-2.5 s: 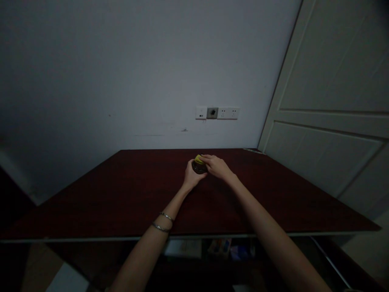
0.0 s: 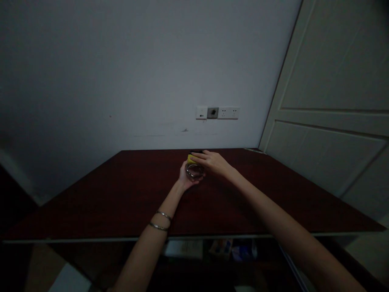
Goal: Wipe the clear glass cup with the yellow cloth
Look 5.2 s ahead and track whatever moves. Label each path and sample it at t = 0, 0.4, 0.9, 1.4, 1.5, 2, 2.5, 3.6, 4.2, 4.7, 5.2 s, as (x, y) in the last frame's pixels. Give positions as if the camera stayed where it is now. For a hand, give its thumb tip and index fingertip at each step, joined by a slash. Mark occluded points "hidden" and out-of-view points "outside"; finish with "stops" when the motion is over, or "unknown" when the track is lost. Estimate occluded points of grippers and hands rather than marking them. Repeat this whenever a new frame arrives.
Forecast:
clear glass cup: (194, 170) (191, 170) (191, 169) (191, 169) (190, 170) (190, 170) (193, 168) (193, 171) (186, 169) (181, 168) (192, 165)
yellow cloth with dark backing: (192, 159) (195, 161) (196, 171) (190, 169) (199, 161) (191, 162) (190, 173) (198, 163) (194, 173) (207, 161) (202, 166)
left hand: (188, 160)/(201, 167) (186, 161)/(195, 165) (184, 163)/(192, 165) (183, 161)/(190, 164) (183, 162)/(190, 163) (187, 162)/(192, 164) (186, 162)/(192, 164) (188, 162)/(198, 167) unknown
right hand: (201, 166)/(191, 159) (202, 168)/(193, 161) (199, 179)/(197, 174) (194, 172)/(187, 166) (201, 165)/(195, 155) (193, 166)/(190, 162) (198, 180)/(189, 175) (206, 169)/(196, 166) (195, 177)/(190, 175) (210, 162)/(208, 159) (203, 168)/(201, 159)

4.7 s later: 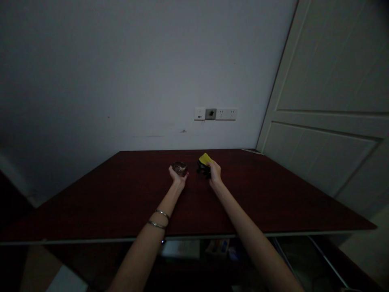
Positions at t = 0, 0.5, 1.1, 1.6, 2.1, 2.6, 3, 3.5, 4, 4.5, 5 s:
clear glass cup: (179, 169) (190, 166) (197, 167) (198, 169) (197, 168) (195, 167) (193, 170) (191, 172) stops
yellow cloth with dark backing: (205, 161) (200, 166) (208, 161) (206, 161) (206, 161) (204, 162) (199, 164) (194, 164) stops
left hand: (171, 166)/(180, 164) (185, 162)/(187, 162) (199, 173)/(195, 164) (202, 178)/(197, 164) (201, 179)/(195, 163) (199, 179)/(193, 161) (199, 179)/(192, 163) (198, 180)/(191, 162) stops
right hand: (208, 163)/(206, 159) (201, 169)/(199, 160) (209, 165)/(208, 155) (208, 166)/(206, 154) (208, 166)/(206, 155) (206, 166)/(204, 155) (202, 163)/(198, 159) (192, 164)/(190, 159) (191, 165)/(190, 161) (193, 167)/(191, 163) (193, 168)/(191, 164)

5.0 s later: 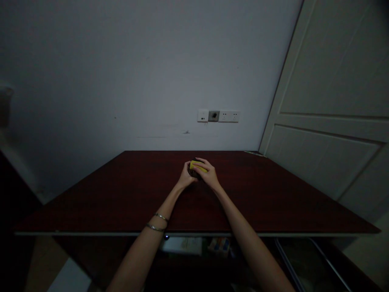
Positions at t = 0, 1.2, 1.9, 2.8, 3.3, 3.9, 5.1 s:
left hand: (198, 180)/(193, 163) (199, 180)/(194, 163) (201, 173)/(195, 166) (202, 174)/(197, 168) (202, 174)/(196, 167) (201, 174)/(193, 168) (198, 170)/(195, 169)
right hand: (196, 168)/(194, 164) (200, 165)/(198, 160) (198, 166)/(197, 163) (203, 163)/(201, 159) (201, 164)/(200, 160) (197, 168)/(196, 164) (200, 164)/(199, 160)

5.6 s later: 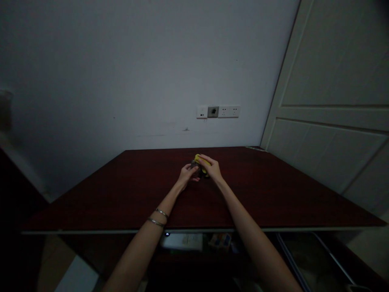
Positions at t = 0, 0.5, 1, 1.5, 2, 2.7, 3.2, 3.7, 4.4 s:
left hand: (197, 166)/(196, 166) (192, 162)/(197, 167) (197, 167)/(198, 164) (202, 173)/(198, 165) stops
right hand: (200, 160)/(198, 156) (191, 172)/(195, 154) (199, 160)/(204, 151) (196, 163)/(198, 155) (200, 160)/(197, 156) (197, 162)/(195, 157) (191, 164)/(189, 160) (192, 168)/(188, 165) (195, 162)/(192, 160)

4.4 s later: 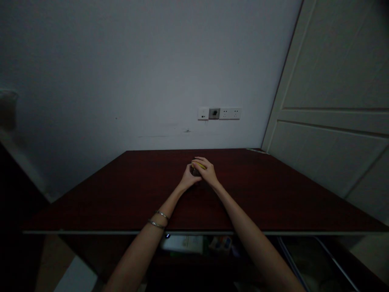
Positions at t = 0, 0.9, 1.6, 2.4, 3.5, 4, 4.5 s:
right hand: (196, 164)/(193, 161) (200, 160)/(198, 158) (197, 163)/(196, 160) (197, 163)/(196, 161) (192, 173)/(190, 169) (194, 170)/(193, 166) (195, 165)/(195, 162)

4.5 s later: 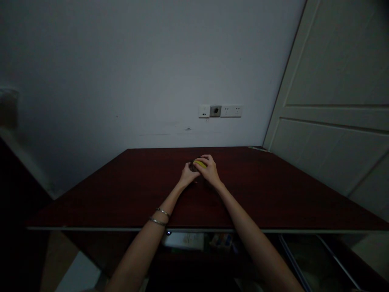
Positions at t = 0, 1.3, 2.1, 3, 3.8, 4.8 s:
yellow cloth with dark backing: (201, 164) (205, 167) (206, 166) (207, 174) (212, 178) (215, 174)
right hand: (196, 163)/(196, 160) (201, 163)/(201, 160) (201, 162)/(201, 159) (198, 178)/(198, 158) (201, 167)/(203, 157) (207, 158)/(209, 153)

